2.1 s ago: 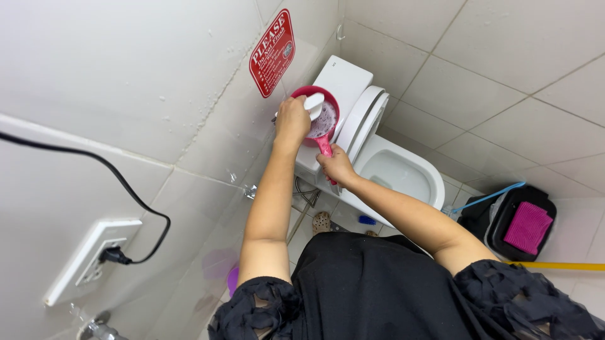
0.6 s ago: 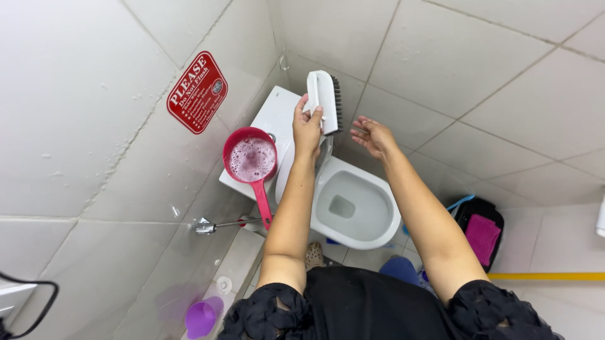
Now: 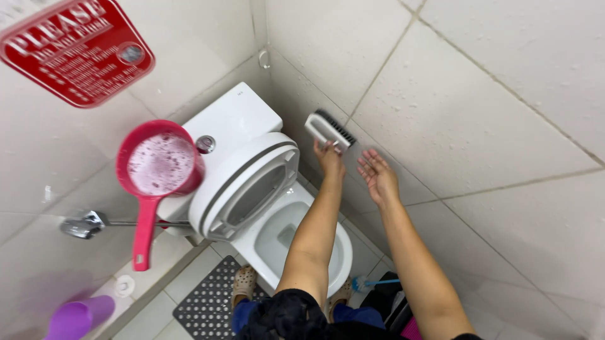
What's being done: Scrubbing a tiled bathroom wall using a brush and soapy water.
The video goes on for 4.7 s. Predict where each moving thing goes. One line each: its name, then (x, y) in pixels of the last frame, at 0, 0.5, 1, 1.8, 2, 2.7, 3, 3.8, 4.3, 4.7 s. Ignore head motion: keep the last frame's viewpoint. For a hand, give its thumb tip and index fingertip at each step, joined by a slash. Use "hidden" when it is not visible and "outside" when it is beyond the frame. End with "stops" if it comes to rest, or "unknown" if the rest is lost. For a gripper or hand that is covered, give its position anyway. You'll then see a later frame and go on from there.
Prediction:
white scrub brush with dark bristles: (329, 131) (321, 117) (294, 76) (335, 154) (351, 166) (197, 191) (208, 191) (205, 186) (240, 206) outside
left hand: (331, 141)/(317, 137) (321, 124)/(309, 121) (292, 89)/(281, 85) (331, 158)/(322, 156) (342, 168)/(342, 163) (192, 197)/(180, 173) (205, 199)/(202, 180) (200, 187)/(202, 174) (239, 213)/(236, 188) outside
right hand: (374, 159)/(371, 149) (372, 150)/(365, 144) (365, 156)/(356, 151) (383, 180)/(377, 173) (386, 182)/(378, 175) (245, 195)/(242, 184) (213, 218)/(220, 213) (205, 220)/(201, 219) (256, 233)/(251, 231) outside/(392, 329)

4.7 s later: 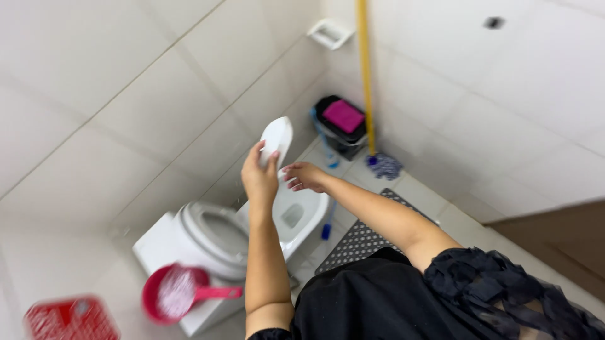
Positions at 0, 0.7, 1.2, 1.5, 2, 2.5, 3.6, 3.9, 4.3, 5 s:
white scrub brush with dark bristles: (276, 144) outside outside (509, 21) (487, 4) outside outside (529, 11) outside (592, 1)
left hand: (271, 151)/(259, 142) outside outside (491, 40)/(514, 23) (468, 24)/(488, 9) (479, 16)/outside outside (511, 32)/(534, 8) outside (563, 33)/(582, 7)
right hand: (286, 171)/(282, 173) (512, 79)/(507, 75) (515, 58)/(512, 54) (508, 68)/(507, 64) (505, 43)/(505, 38) (503, 59)/(503, 55) (525, 72)/(527, 64) (515, 69)/(515, 61) (504, 65)/(499, 57) (531, 77)/(531, 67)

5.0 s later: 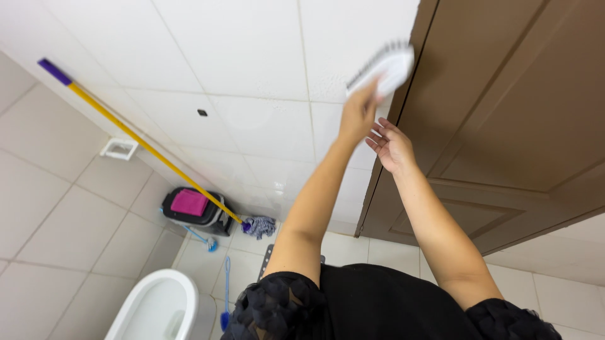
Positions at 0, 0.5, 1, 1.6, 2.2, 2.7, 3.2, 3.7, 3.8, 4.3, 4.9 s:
white scrub brush with dark bristles: (382, 72) (346, 72) (268, 82) (249, 25) (307, 4) (236, 43) (239, 61) (230, 99) (248, 103) (293, 90) (354, 118)
left hand: (378, 98)/(378, 77) (348, 93)/(337, 82) (271, 95)/(257, 87) (250, 37)/(228, 23) (309, 22)/(301, 7) (240, 56)/(226, 49) (243, 76)/(226, 70) (235, 108)/(226, 103) (251, 111)/(239, 107) (296, 113)/(286, 101) (352, 141)/(351, 124)
right hand: (382, 128)/(379, 119) (395, 137)/(392, 127) (372, 126)/(368, 117) (324, 109)/(321, 99) (316, 110)/(316, 102) (326, 109)/(324, 102) (338, 106)/(336, 98) (350, 119)/(349, 112) (346, 120)/(344, 113) (367, 125)/(369, 115) (396, 148)/(398, 140)

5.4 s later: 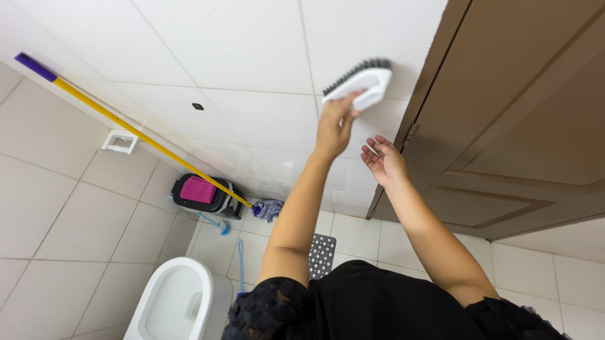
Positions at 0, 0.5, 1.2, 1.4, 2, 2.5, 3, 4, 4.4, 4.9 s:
white scrub brush with dark bristles: (359, 86) (371, 89) (313, 105) (344, 104) (289, 55) (318, 76) (283, 100) (297, 130) (319, 122) (317, 138)
left hand: (354, 110)/(354, 92) (368, 114)/(370, 103) (320, 119)/(315, 113) (345, 121)/(340, 113) (288, 74)/(292, 70) (316, 91)/(317, 83) (284, 106)/(279, 104) (303, 138)/(301, 137) (324, 136)/(319, 135) (326, 150)/(323, 149)
right hand: (377, 146)/(376, 138) (376, 153)/(377, 144) (373, 147)/(376, 139) (376, 148)/(379, 140) (374, 137)/(377, 129) (387, 131)/(389, 124) (397, 137)/(399, 129) (396, 138)/(397, 131) (384, 144)/(384, 136) (367, 151)/(367, 144)

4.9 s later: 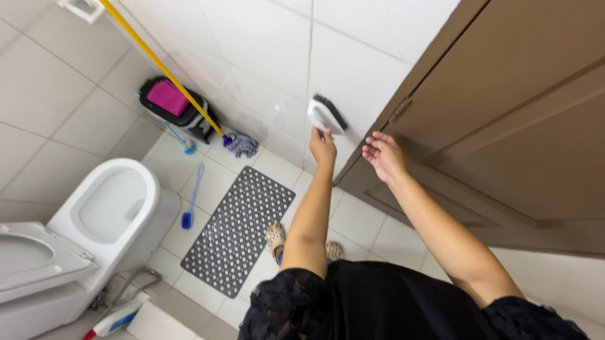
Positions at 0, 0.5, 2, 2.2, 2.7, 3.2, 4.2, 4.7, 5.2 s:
white scrub brush with dark bristles: (326, 115) (330, 107) (240, 198) (210, 246) outside outside outside outside (250, 160)
left hand: (332, 130)/(329, 128) (330, 122)/(324, 116) (243, 205)/(225, 201) (216, 255)/(194, 256) outside outside outside outside (248, 175)/(236, 162)
right hand: (374, 141)/(375, 135) (374, 156)/(375, 149) (298, 179)/(295, 170) (264, 217)/(258, 209) (170, 339)/(161, 338) outside outside (99, 326)/(92, 323) (282, 186)/(280, 174)

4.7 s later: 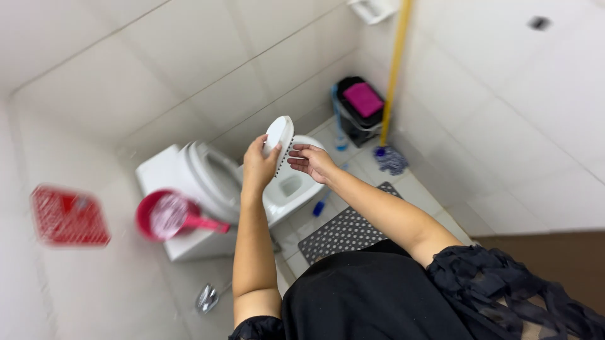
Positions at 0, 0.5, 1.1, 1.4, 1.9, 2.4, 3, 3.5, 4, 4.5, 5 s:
white scrub brush with dark bristles: (279, 144) (509, 87) (569, 32) (520, 4) outside (502, 35) (520, 34) (523, 12) (522, 59) (499, 49) (472, 54)
left hand: (279, 144)/(267, 135) (497, 99)/(492, 84) (556, 46)/(543, 20) (512, 15)/outside outside (497, 43)/(484, 28) (516, 46)/(501, 30) (519, 26)/(504, 10) (513, 66)/(506, 55) (490, 53)/(486, 43) (464, 55)/(457, 45)
right hand: (301, 151)/(295, 147) (502, 130)/(502, 120) (570, 110)/(578, 101) (572, 97)/(579, 89) (572, 85)/(582, 79) (568, 94)/(579, 88) (583, 96)/(591, 90) (586, 104)/(594, 98) (574, 110)/(582, 105) (567, 104)/(574, 98) (567, 103)/(573, 97)

